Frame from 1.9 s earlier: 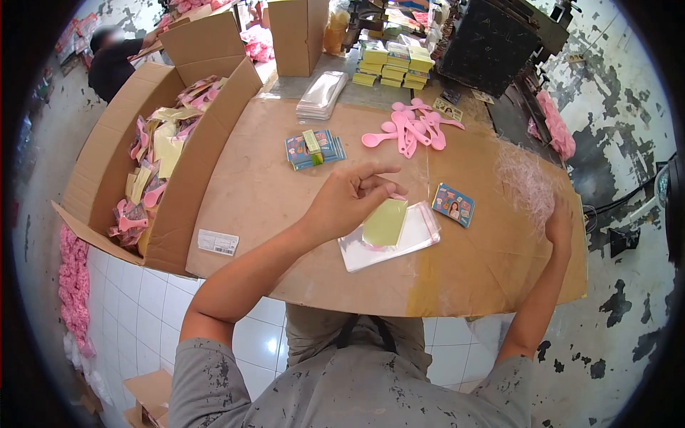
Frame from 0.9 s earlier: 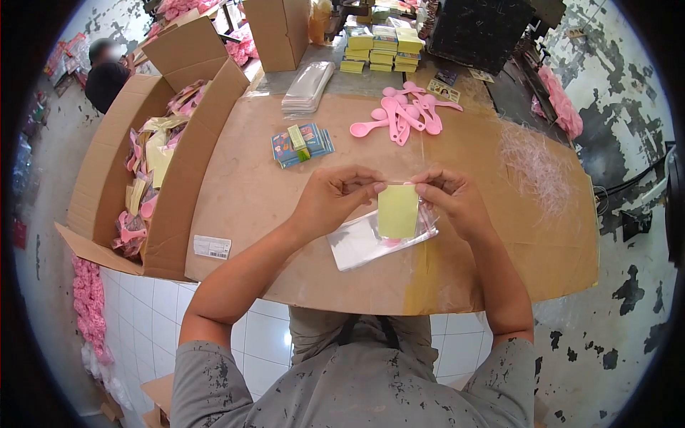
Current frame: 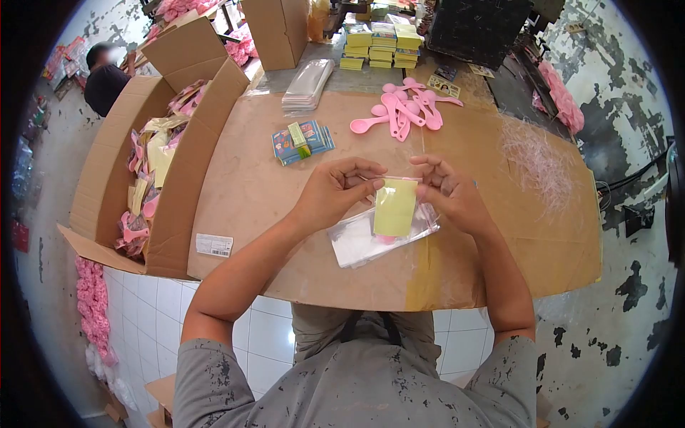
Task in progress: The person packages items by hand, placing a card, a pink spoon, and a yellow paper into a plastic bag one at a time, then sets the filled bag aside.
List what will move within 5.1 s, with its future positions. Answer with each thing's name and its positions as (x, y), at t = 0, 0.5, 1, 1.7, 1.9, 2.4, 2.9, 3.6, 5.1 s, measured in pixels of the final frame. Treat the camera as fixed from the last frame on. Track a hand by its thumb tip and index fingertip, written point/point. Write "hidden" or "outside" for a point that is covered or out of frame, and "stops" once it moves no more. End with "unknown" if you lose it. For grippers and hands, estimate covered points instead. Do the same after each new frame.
clear bag packed with card and spoon: (395, 209) (394, 187) hidden hidden hidden hidden hidden hidden hidden
blue picture card with yellow back: hidden hidden (453, 188) (451, 176) (452, 199) (421, 195) (424, 186) (402, 203) (361, 206)
clear plastic bag: hidden hidden (384, 226) (382, 214) (384, 223) (372, 216) (376, 225) (380, 220) (360, 208)
left hand: (380, 184)/(384, 172) (373, 181)/(376, 167) (380, 193)/(379, 175) (383, 203)/(384, 192) (384, 205)/(386, 190) (365, 167)/(365, 143) (382, 192)/(379, 159) (384, 208)/(390, 183) (373, 189)/(379, 176)
right hand: (417, 188)/(412, 173) (422, 188)/(416, 172) (467, 187)/(467, 174) (467, 179)/(465, 173) (438, 211)/(436, 205) (433, 193)/(428, 182) (436, 178)/(431, 166) (415, 195)/(411, 181) (426, 95)/(435, 80)

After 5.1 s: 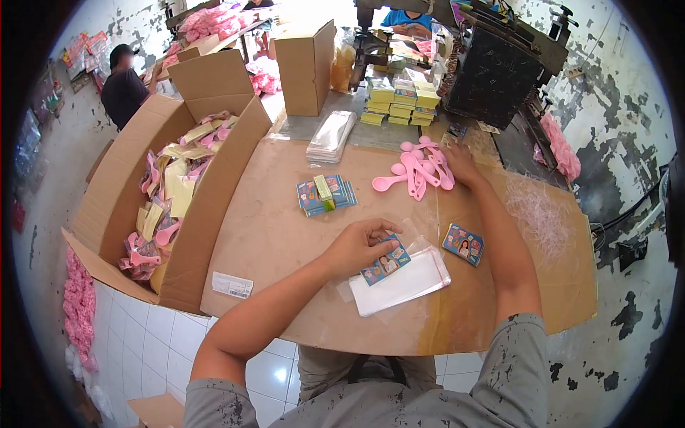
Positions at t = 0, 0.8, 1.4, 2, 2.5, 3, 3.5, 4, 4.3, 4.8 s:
blue picture card with yellow back: (384, 261) (385, 263) (385, 258) (388, 252) (391, 261) (389, 266) (394, 278) (426, 284) (420, 285) (410, 286)
clear plastic bag: (382, 263) (381, 266) (382, 261) (385, 257) (388, 264) (388, 268) (400, 275) (421, 286) (416, 288) (408, 292)
pink plastic spoon: hidden (432, 191) (438, 205) (433, 237) (434, 234) (433, 237) (395, 274) (426, 281) (411, 307) (398, 309)
bunch of pink spoons: (420, 167) (405, 173) stops
left hand: (395, 246)/(400, 234) (397, 250)/(400, 235) (398, 243)/(402, 231) (396, 240)/(397, 219) (402, 247)/(406, 226) (403, 250)/(408, 233) (410, 253)/(417, 243) (421, 281)/(433, 246) (417, 268)/(427, 250) (409, 266)/(415, 237)
right hand: (439, 153)/(447, 138) (436, 207)/(442, 192) (459, 215)/(449, 202) (450, 232)/(444, 221) (455, 230)/(455, 213) (454, 233)/(454, 213) (444, 252)/(436, 226) (447, 258)/(449, 251) (445, 255)/(446, 247) (427, 247)/(429, 233)

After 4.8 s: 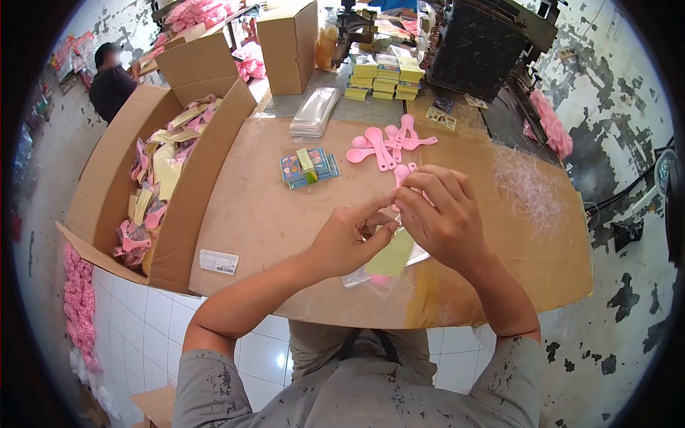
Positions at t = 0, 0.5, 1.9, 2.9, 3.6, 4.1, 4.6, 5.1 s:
blue picture card with yellow back: (392, 253) (394, 250) (395, 233) (397, 233) (395, 215) (224, 94) hidden hidden
clear plastic bag: (389, 258) (389, 259) (392, 244) (395, 241) (394, 222) (226, 91) hidden hidden
pink plastic spoon: (380, 277) (387, 275) (389, 258) (394, 260) (394, 243) hidden hidden hidden
left hand: (389, 231)/(395, 202) (390, 228)/(401, 201) (388, 213)/(394, 202) (384, 209)/(392, 204) (383, 204)/(388, 187) (260, 126)/(271, 111) (392, 245)/(391, 222) (386, 232)/(386, 219)
right hand: (405, 209)/(406, 195) (465, 175)/(468, 172) (414, 210)/(408, 200) (418, 214)/(410, 207) (407, 221)/(403, 206) (453, 191)/(451, 176) (453, 209)/(456, 198) (460, 197)/(462, 189)

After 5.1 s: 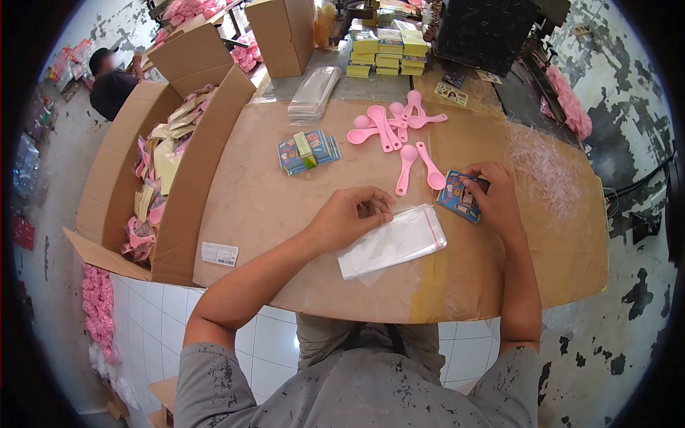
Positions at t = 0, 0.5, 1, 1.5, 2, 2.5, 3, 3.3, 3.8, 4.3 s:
blue picture card with yellow back: (462, 195) (436, 200) (437, 197) (427, 213) (429, 209) (429, 208) (407, 222) (382, 235) (376, 235) (370, 253)
pink plastic spoon: (430, 166) (430, 166) (430, 166) (430, 166) (430, 166) (430, 166) (430, 166) (427, 169) (426, 175) (407, 195)
left hand: (388, 220)/(388, 206) (391, 210)/(389, 192) (396, 219)/(395, 189) (396, 226)/(402, 196) (394, 226)/(402, 198) (395, 218)/(401, 191) (398, 225)/(405, 193) (394, 215)/(401, 196) (392, 210)/(400, 189) (394, 212)/(401, 201)
right hand: (471, 181)/(473, 172) (448, 198)/(448, 183) (448, 193)/(450, 174) (435, 201)/(437, 177) (437, 198)/(438, 178) (441, 198)/(443, 182) (422, 209)/(424, 199) (430, 162)/(431, 158) (429, 170)/(436, 129) (426, 181)/(428, 153)

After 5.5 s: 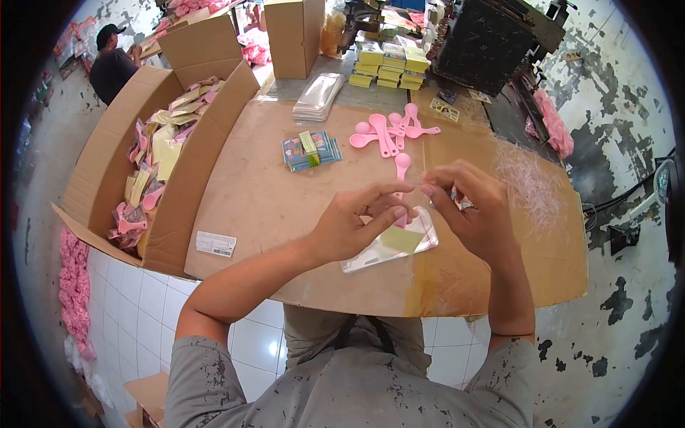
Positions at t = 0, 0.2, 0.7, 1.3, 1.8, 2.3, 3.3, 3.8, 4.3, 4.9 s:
blue picture card with yellow back: (401, 239) (391, 248) (389, 248) (394, 235) (400, 227) (401, 232) (400, 217) hidden hidden hidden
clear plastic bag: (402, 225) (394, 233) (393, 238) (395, 228) (399, 221) (402, 225) (400, 209) hidden hidden hidden
pink plastic spoon: (402, 218) (398, 226) (396, 224) (395, 210) (395, 201) (397, 204) (393, 184) hidden hidden hidden
blue picture card with yellow back: (453, 203) (453, 203) (453, 203) (453, 203) (453, 203) (453, 203) (452, 202) (452, 202) (452, 186) (435, 193)
clear plastic bag: hidden hidden hidden hidden hidden hidden hidden (390, 238) (389, 232) (380, 217)
left hand: (399, 216)/(410, 183) (397, 216)/(407, 179) (394, 215)/(405, 184) (393, 198)/(395, 181) (389, 197)/(394, 185) (387, 195)/(396, 194) (379, 193)/(381, 189) (390, 221)/(391, 201) (392, 215)/(390, 206) (385, 190)/(383, 169)
right hand: (430, 191)/(434, 182) (419, 193)/(421, 181) (479, 184)/(480, 180) (481, 197)/(482, 174) (415, 199)/(411, 192) (423, 200)/(415, 198) (430, 198)/(424, 174) (460, 205)/(462, 189) (459, 195)/(456, 185) (438, 191)/(436, 179)

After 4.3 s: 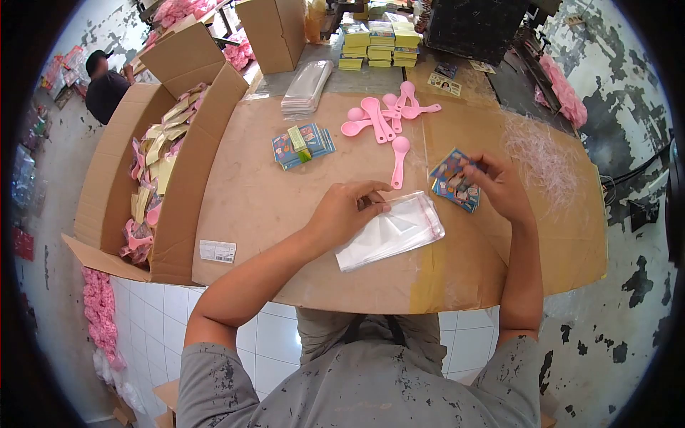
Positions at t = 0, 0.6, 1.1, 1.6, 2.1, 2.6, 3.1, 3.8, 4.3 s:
blue picture card with yellow back: (454, 170) (433, 181) (434, 183) (401, 188) (367, 211) (370, 211) (373, 221) (364, 246) (369, 235)
clear plastic bag: (387, 226) (373, 212) (381, 220) (386, 213) (373, 211) (371, 214) (374, 222) (376, 229) (384, 219)
pink plastic spoon: (399, 162) (399, 162) (399, 162) (399, 162) (398, 152) (426, 164) (411, 170) (375, 227) (388, 207)
left hand: (389, 207)/(387, 197) (376, 183)/(373, 159) (386, 197)/(382, 165) (386, 200)/(385, 166) (379, 187)/(382, 165) (382, 192)/(388, 166) (387, 199)/(394, 184) (382, 193)/(393, 172) (388, 207)/(394, 172)
right hand: (463, 179)/(459, 168) (437, 178)/(434, 164) (438, 183)/(436, 164) (419, 187)/(418, 173) (405, 173)/(391, 160) (430, 148)/(432, 123) (423, 155)/(429, 126) (411, 190)/(402, 189) (415, 171)/(404, 156)

